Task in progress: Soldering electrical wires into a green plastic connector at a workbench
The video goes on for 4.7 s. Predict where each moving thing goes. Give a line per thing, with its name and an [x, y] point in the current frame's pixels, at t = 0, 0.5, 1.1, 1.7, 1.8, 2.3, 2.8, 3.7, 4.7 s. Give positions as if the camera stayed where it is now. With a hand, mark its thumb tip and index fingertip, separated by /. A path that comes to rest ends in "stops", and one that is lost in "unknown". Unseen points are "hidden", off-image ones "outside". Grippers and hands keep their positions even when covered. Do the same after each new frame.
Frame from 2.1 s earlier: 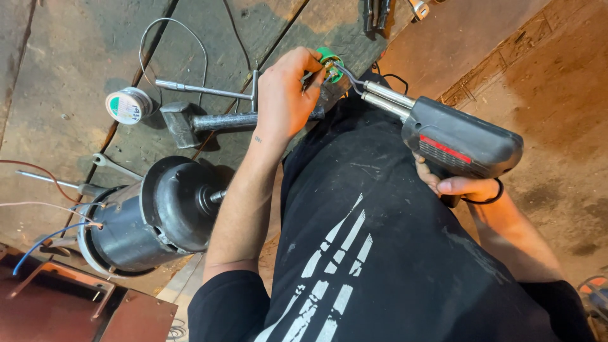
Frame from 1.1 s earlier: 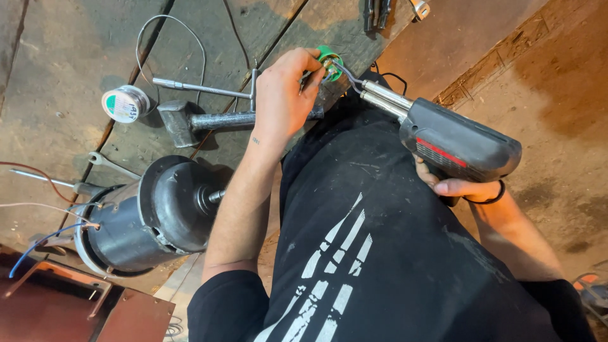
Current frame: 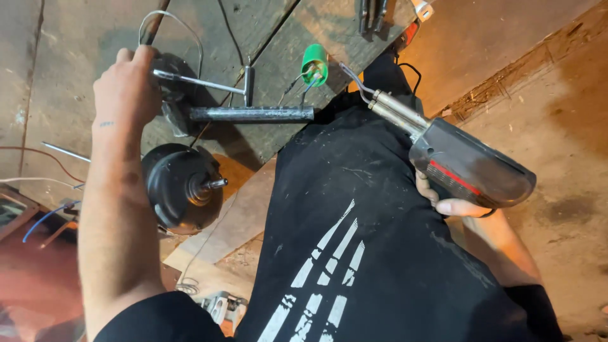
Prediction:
black soldering gun: [461, 161] [460, 147] [454, 140] [453, 157] [455, 161] [460, 164] [433, 164] [434, 155] [436, 159]
long silver solder wire strand: [163, 12] [167, 31] [40, 32] [161, 14] [160, 6] outside outside outside outside
left hand: [147, 84]/[153, 59] [149, 58]/[141, 47] [31, 95]/[38, 64] [228, 72]/[210, 56] [214, 63]/[212, 60] [278, 43]/[292, 43] [292, 47]/[289, 45] [289, 45]/[288, 47] [288, 42]/[289, 41]
right hand: [430, 182]/[411, 151] [441, 191]/[424, 161] [440, 189]/[417, 156] [431, 201]/[414, 168] [429, 204]/[416, 173] [436, 212]/[419, 178] [410, 212]/[393, 171] [416, 208]/[401, 154] [411, 206]/[398, 173]

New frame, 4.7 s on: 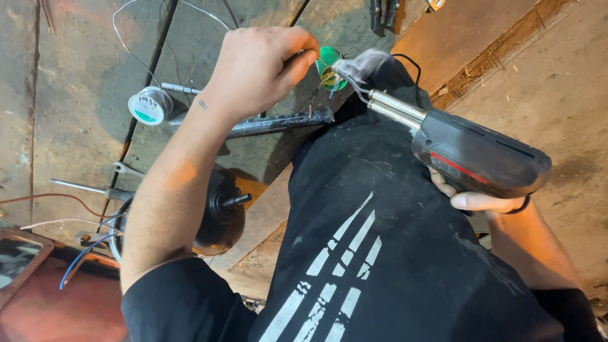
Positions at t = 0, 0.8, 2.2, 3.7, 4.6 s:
long silver solder wire strand: [181, 3] [232, 47] stops
short dark wire with stripped ends: [313, 95] [313, 95] [322, 82] stops
right hand: [449, 202]/[431, 170] [457, 200]/[436, 155] [453, 199]/[435, 163] [446, 202]/[450, 191] [445, 203]/[445, 186]

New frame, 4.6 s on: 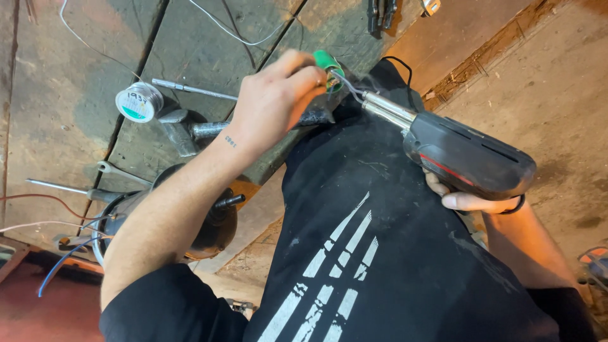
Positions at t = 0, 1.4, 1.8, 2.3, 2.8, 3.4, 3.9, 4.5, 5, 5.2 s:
black soldering gun: [460, 154] [492, 166] [513, 151] [607, 64] outside [607, 43] [557, 76] [558, 80] [551, 82] [551, 83]
green cylindrical plastic connector: [329, 70] [322, 56] [345, 61] stops
short dark wire with stripped ends: [320, 83] [309, 88] [327, 108] [215, 91] [215, 80] [215, 67] stops
left hand: [322, 87]/[319, 82] [324, 107]/[315, 106] [323, 108]/[315, 105] [222, 96]/[209, 88] [367, 95]/[346, 89] [346, 83]/[343, 86] [348, 89]/[351, 81] [353, 84]/[356, 79] stops
right hand: [441, 201]/[441, 185] [453, 211]/[448, 198] [486, 198]/[466, 168] [574, 138]/[536, 109] outside/[572, 68] outside/[545, 93] [560, 147]/[513, 116] [557, 152]/[503, 95] [548, 155]/[496, 77] [547, 156]/[501, 69]

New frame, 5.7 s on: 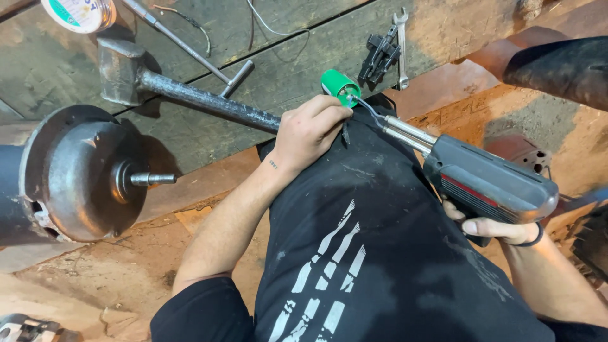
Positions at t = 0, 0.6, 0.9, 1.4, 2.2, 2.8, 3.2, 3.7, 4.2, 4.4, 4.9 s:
black soldering gun: [480, 176] [476, 186] [471, 191] stops
left hand: [341, 114]/[349, 113] [343, 115]/[351, 115] [344, 116]/[351, 118] [343, 115]/[346, 116] [344, 113]/[345, 115] [343, 110]/[342, 116] [338, 110]/[341, 117] [337, 105]/[338, 117] [343, 101]/[347, 111] stops
right hand: [468, 227]/[452, 176] [456, 236]/[443, 188] [438, 239]/[440, 210] [449, 243]/[447, 204] [450, 241]/[449, 174] [450, 241]/[443, 204] [450, 240]/[444, 204] [447, 237]/[436, 203] [443, 234]/[446, 170] [446, 236]/[435, 194] [446, 236]/[440, 205]

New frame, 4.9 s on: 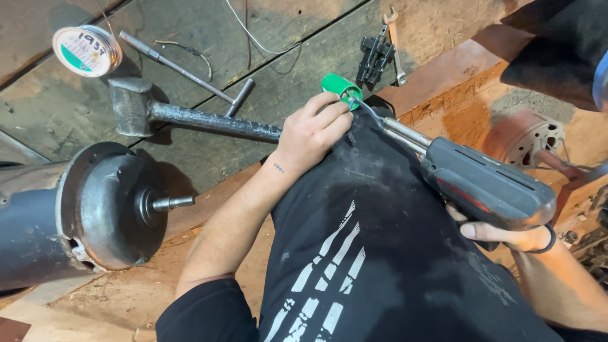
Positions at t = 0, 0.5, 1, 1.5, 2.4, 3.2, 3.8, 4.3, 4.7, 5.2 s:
black soldering gun: [478, 181] [472, 185] [469, 182] [466, 182] [469, 166] [487, 148] [487, 141] [483, 148] [483, 143] [488, 142]
left hand: [342, 109]/[346, 118] [343, 114]/[343, 124] [354, 116]/[344, 127] [348, 114]/[338, 126] [337, 122]/[331, 128] [347, 113]/[336, 128] [350, 112]/[335, 130] [338, 119]/[335, 126] [329, 111]/[330, 116] [332, 114]/[326, 122]
right hand: [461, 227]/[451, 197] [455, 233]/[443, 177] [453, 231]/[442, 192] [455, 231]/[442, 190] [467, 218]/[444, 189] [490, 199]/[453, 162] [490, 194]/[460, 171] [483, 202]/[452, 152] [486, 196]/[455, 154] [489, 197]/[460, 155]

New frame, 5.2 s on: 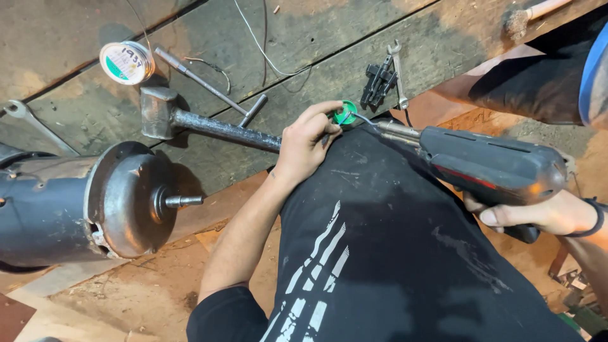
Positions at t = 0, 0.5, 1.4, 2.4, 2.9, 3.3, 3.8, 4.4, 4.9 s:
black soldering gun: [482, 163] [475, 171] [478, 179] [478, 176] [484, 176] [483, 176] [485, 171] stops
green cylindrical plastic connector: [345, 113] [345, 118] [344, 120] [342, 120] [340, 123] stops
left hand: [337, 128]/[332, 135] [338, 135]/[334, 139] [336, 134]/[339, 138] [327, 142]/[340, 141] [322, 145]/[337, 143] [316, 149]/[334, 145] [333, 141]/[333, 139] stops
right hand: [480, 215]/[456, 174] [475, 225]/[462, 204] [476, 232]/[459, 207] [478, 228]/[464, 197] [494, 229]/[484, 198] [490, 231]/[472, 200] [484, 226]/[473, 210] [481, 225]/[475, 214] [552, 217]/[535, 201]

